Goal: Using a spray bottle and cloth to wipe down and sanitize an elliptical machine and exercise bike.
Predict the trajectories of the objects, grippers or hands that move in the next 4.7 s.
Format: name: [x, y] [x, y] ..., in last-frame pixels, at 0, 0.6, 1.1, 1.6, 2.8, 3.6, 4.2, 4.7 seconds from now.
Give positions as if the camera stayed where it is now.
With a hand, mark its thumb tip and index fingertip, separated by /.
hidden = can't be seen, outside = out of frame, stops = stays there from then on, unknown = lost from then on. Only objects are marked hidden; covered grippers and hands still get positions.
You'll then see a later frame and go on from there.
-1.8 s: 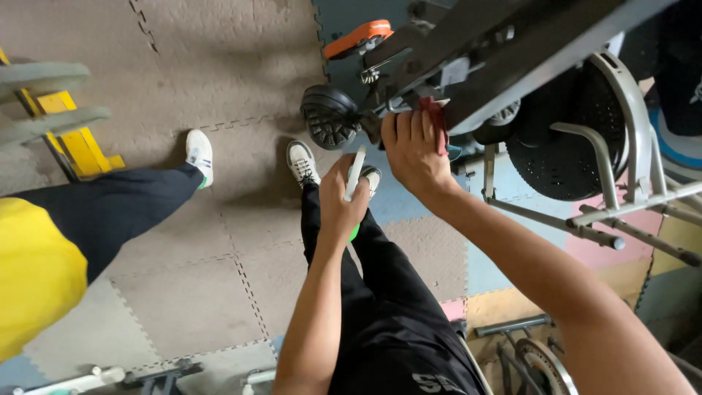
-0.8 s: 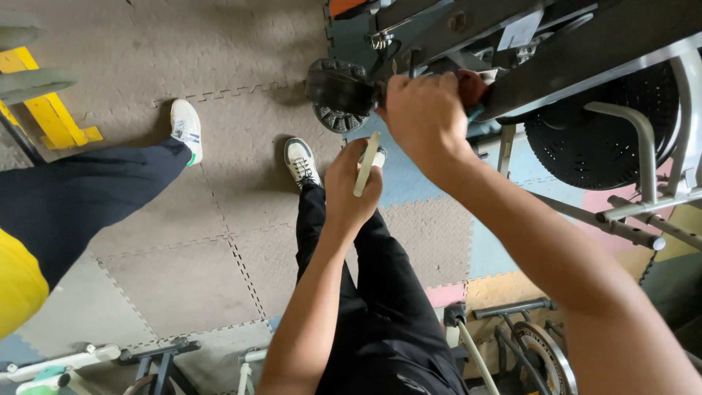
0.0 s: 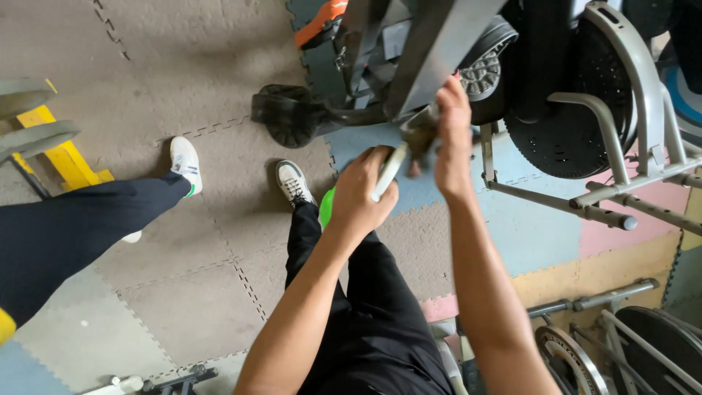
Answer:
green spray bottle with white nozzle: [367, 184] [384, 182] [348, 156] [342, 151] [328, 145] [311, 140] [318, 139] [317, 144]
red and beige cleaning cloth: [421, 134] [445, 108] [411, 151] [382, 99] [355, 91] [359, 66] [348, 68] [340, 69]
left hand: [387, 175]/[390, 152] [391, 178]/[396, 151] [351, 147]/[355, 131] [342, 147]/[344, 124] [332, 141]/[330, 118] [317, 135]/[309, 115] [321, 138]/[320, 121] [325, 137]/[319, 124]
right hand: [444, 102]/[429, 77] [459, 109]/[453, 83] [427, 142]/[436, 128] [378, 91]/[388, 80] [359, 98]/[357, 85] [339, 79]/[330, 55] [358, 72]/[346, 48] [333, 93]/[325, 77]

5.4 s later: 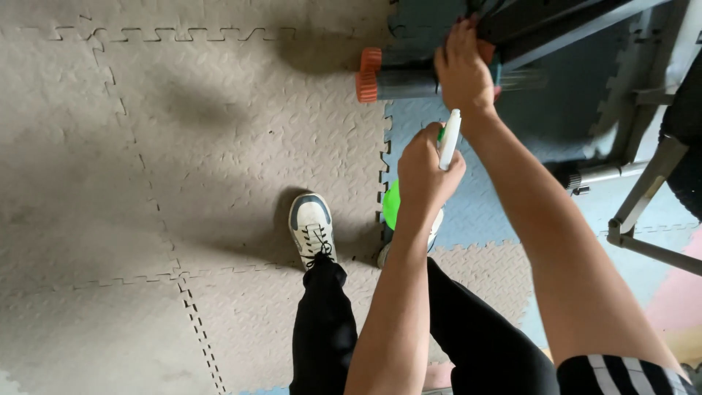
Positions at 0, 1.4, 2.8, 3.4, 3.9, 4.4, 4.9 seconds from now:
green spray bottle with white nozzle: [433, 159] [423, 153] [454, 143] [475, 139] [471, 147] [459, 149] [525, 176]
red and beige cleaning cloth: [487, 57] [451, 65] [452, 89] [506, 83] [455, 89] [494, 44] [583, 26]
left hand: [452, 152]/[446, 127] [440, 146]/[431, 130] [463, 148]/[464, 129] [479, 144]/[485, 123] [476, 150]/[485, 114] [465, 155]/[471, 118] [533, 180]/[554, 121]
right hand: [445, 70]/[443, 39] [464, 88]/[455, 66] [464, 84]/[492, 80] [494, 97]/[518, 68] [484, 77]/[498, 57] [508, 59]/[543, 39] [657, 22]/[658, 16]

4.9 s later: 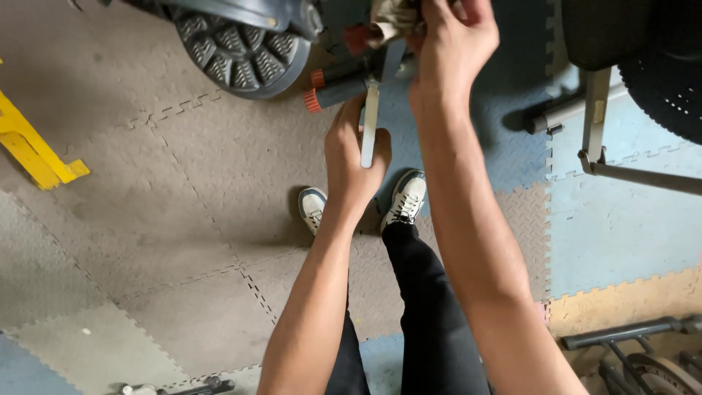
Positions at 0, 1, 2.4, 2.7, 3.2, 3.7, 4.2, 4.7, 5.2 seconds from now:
green spray bottle with white nozzle: [369, 132] [384, 105] [484, 107] [599, 69] [614, 63] [581, 48] [534, 59] [527, 63] [517, 56]
red and beige cleaning cloth: [386, 22] [415, 20] [576, 47] outside outside outside outside outside outside
left hand: [375, 133]/[370, 91] [387, 108]/[385, 77] [487, 105]/[512, 44] [591, 68]/outside [606, 70]/outside [574, 65]/outside [523, 80]/outside [514, 80]/outside [501, 75]/outside
right hand: outside [423, 4]/outside [578, 66]/[606, 14] [686, 15]/outside outside outside outside [576, 21]/outside [533, 16]/outside

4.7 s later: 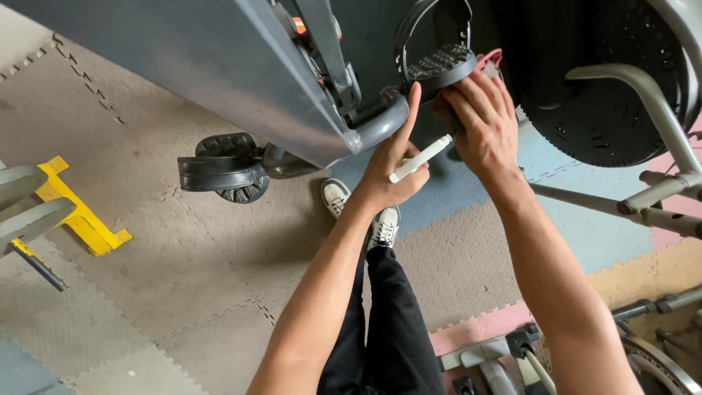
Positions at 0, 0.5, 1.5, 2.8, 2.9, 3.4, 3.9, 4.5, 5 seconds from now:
green spray bottle with white nozzle: [418, 161] [407, 163] [404, 168] [387, 178] [381, 184] [361, 186] [405, 167] [408, 163] [414, 169]
red and beige cleaning cloth: [469, 79] [455, 80] [486, 87] [438, 57] [395, 72] [377, 104] [453, 15] [494, 77] [496, 86]
left hand: [416, 168]/[413, 85] [405, 168]/[402, 87] [407, 173]/[389, 90] [383, 188]/[406, 119] [381, 186]/[407, 145] [369, 188]/[379, 154] [415, 170]/[416, 99] [418, 169]/[414, 108] [423, 173]/[410, 126]
right hand: [458, 120]/[445, 94] [430, 120]/[427, 98] [488, 85]/[503, 62] [469, 66]/[467, 38] [423, 92]/[409, 48] [406, 96]/[389, 84] outside [519, 82]/[518, 73] [458, 119]/[451, 104]

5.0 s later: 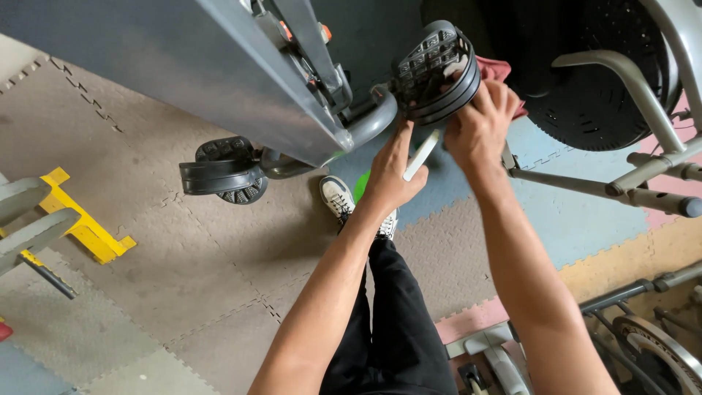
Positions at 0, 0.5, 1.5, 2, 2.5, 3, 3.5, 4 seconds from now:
green spray bottle with white nozzle: [411, 162] [416, 163] [358, 252] outside hidden outside hidden hidden
red and beige cleaning cloth: [491, 77] [470, 92] [470, 137] hidden hidden hidden hidden hidden
gray exercise bike with black pedals: [298, 110] [298, 110] [298, 110] [298, 110] [298, 110] outside outside outside
left hand: [420, 166]/[407, 119] [424, 168]/[412, 116] [365, 235]/[349, 162] unknown
right hand: [454, 111]/[447, 96] [441, 126]/[432, 118] [490, 145]/[485, 98] unknown

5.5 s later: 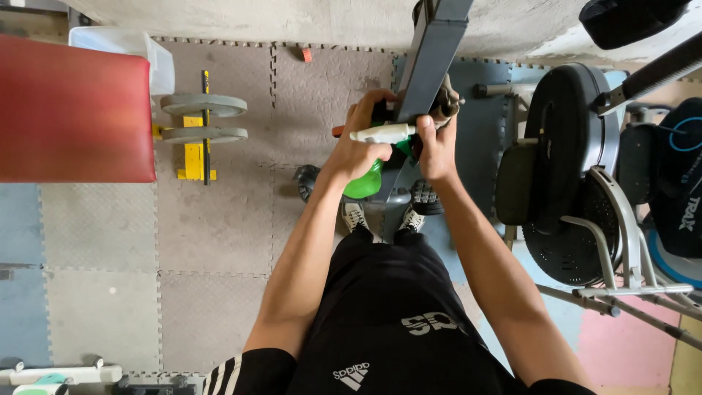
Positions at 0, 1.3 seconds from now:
green spray bottle with white nozzle: [371, 162] [523, 208]
red and beige cleaning cloth: [444, 106] [591, 168]
gray exercise bike with black pedals: [408, 121] [407, 153]
left hand: [384, 153]/[390, 98] [539, 207]/[568, 186]
right hand: [425, 116]/[443, 79] [597, 174]/[587, 161]

